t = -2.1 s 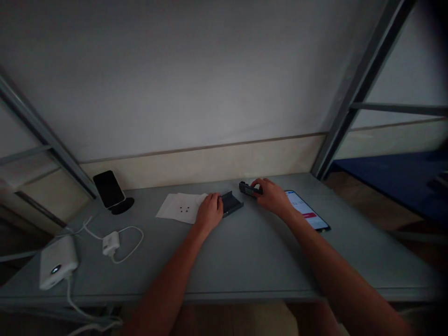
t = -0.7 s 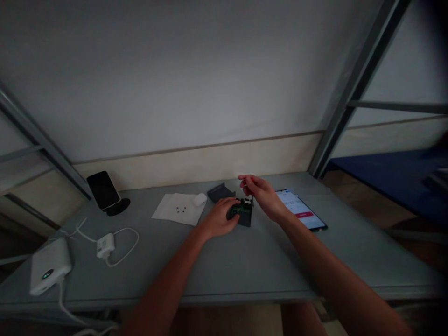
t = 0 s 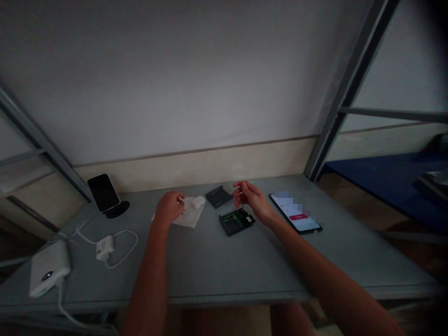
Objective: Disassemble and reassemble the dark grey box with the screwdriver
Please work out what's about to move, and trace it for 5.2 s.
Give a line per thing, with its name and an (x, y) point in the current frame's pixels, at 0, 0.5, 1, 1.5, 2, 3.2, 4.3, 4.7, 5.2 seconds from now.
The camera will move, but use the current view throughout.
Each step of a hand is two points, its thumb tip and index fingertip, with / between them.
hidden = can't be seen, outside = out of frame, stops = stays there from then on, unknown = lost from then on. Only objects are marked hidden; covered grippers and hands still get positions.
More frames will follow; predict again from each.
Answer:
red-handled screwdriver: (243, 193) (243, 192) (239, 199) (238, 199) (237, 201) (230, 201) stops
left hand: (182, 201)/(185, 199) (191, 201)/(193, 202) (245, 231)/(241, 213) (243, 230)/(242, 219) (241, 230)/(242, 220) (235, 208)/(233, 206) stops
right hand: (242, 182)/(235, 187) (241, 183)/(235, 188) (237, 191)/(238, 199) (236, 192)/(239, 200) (237, 193)/(237, 204) (230, 200)/(225, 202) (229, 202)/(225, 202) (228, 203)/(225, 202) (228, 202)/(224, 198)

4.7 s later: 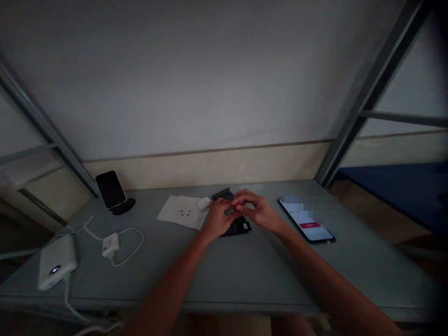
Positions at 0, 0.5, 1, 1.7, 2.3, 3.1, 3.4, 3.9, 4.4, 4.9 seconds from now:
green circuit board: (239, 224) (238, 224) (225, 223) stops
red-handled screwdriver: (237, 205) (236, 204) (227, 202) (227, 205) (223, 204) stops
left hand: (242, 213)/(241, 210) (243, 215)/(241, 210) (228, 209)/(228, 212) (228, 210)/(228, 210) (225, 210)/(229, 211) (226, 213)/(225, 209) (228, 212)/(228, 208) stops
right hand: (237, 207)/(233, 206) (236, 205)/(232, 202) (230, 204)/(225, 200) (227, 206)/(224, 202) (222, 203)/(221, 202) (220, 205)/(215, 205) (223, 203)/(218, 203) stops

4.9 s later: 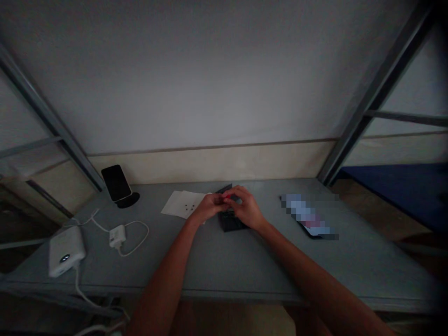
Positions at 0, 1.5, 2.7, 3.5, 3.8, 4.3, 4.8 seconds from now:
green circuit board: (230, 215) (230, 215) (237, 217) (240, 212) (243, 201) (239, 194) (236, 201)
red-handled screwdriver: (227, 200) (228, 201) hidden hidden hidden (259, 205) (262, 213)
left hand: (232, 209)/(232, 203) (231, 208)/(231, 201) (231, 236)/(235, 204) (236, 226)/(236, 204) (232, 199)/(235, 199) stops
right hand: (227, 199)/(223, 198) (227, 199)/(223, 197) (249, 228)/(235, 209) (252, 225)/(239, 204) (249, 212)/(241, 189) (244, 191)/(239, 181) (241, 188)/(239, 198)

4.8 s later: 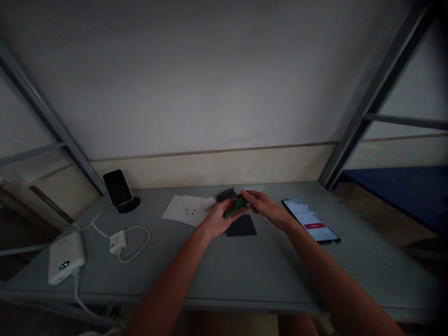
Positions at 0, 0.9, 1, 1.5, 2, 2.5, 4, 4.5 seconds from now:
green circuit board: (237, 205) (237, 206) (236, 206) (252, 189) (251, 190) (253, 190) (250, 208) (250, 212)
red-handled screwdriver: (264, 217) (264, 210) (264, 210) (264, 206) (265, 207) (270, 209) hidden hidden
left hand: (232, 201)/(238, 200) (234, 203)/(237, 201) (232, 203)/(235, 200) (212, 197)/(215, 204) (202, 217)/(212, 214) (199, 215)/(213, 211) (229, 224)/(231, 215) (230, 239)/(229, 222)
right hand: (242, 192)/(240, 202) (240, 190)/(239, 202) (240, 189)/(238, 200) (264, 178)/(256, 188) (263, 178)/(254, 188) (265, 177)/(255, 185) (256, 197)/(251, 200) (255, 219)/(248, 207)

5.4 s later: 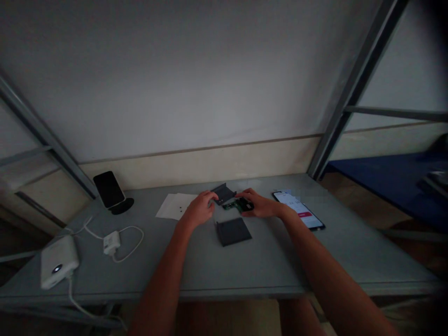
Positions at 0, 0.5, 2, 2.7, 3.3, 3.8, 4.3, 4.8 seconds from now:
dark grey box base: (233, 231) (233, 231) (231, 215) stops
left hand: (212, 203)/(220, 199) (227, 210)/(228, 197) (226, 226)/(224, 202) (225, 226)/(225, 203) (226, 225)/(226, 203) (225, 225)/(225, 203) (224, 224)/(225, 204) (219, 215)/(223, 203)
right hand: (243, 215)/(235, 197) (249, 215)/(236, 197) (243, 219)/(234, 199) (246, 224)/(233, 210) (243, 221)/(232, 205) (241, 220)/(234, 205) (241, 220)/(233, 203) (241, 224)/(230, 206)

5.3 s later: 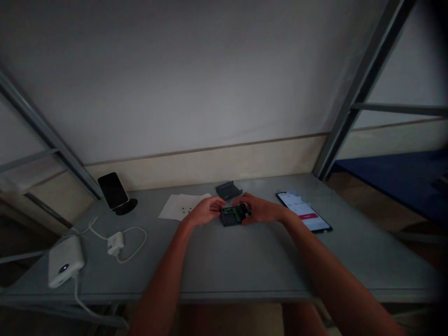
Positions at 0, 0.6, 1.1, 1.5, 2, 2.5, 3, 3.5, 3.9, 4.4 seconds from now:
red-handled screwdriver: hidden hidden hidden (251, 192) (252, 193) (250, 189) (254, 194) (248, 183) (238, 188) (237, 187)
left hand: (222, 215)/(226, 206) (220, 215)/(226, 208) (220, 215)/(226, 208) (204, 199)/(212, 197) (194, 207)/(200, 205) (198, 209)/(201, 210) (211, 202)/(208, 209) (228, 205)/(228, 203) stops
right hand: (245, 224)/(233, 206) (247, 225)/(234, 207) (248, 224)/(235, 207) (251, 192)/(242, 183) (247, 185)/(246, 182) (246, 189)/(244, 188) (247, 183)/(245, 183) (245, 181)/(240, 179) (237, 187)/(234, 187) (236, 187)/(235, 189)

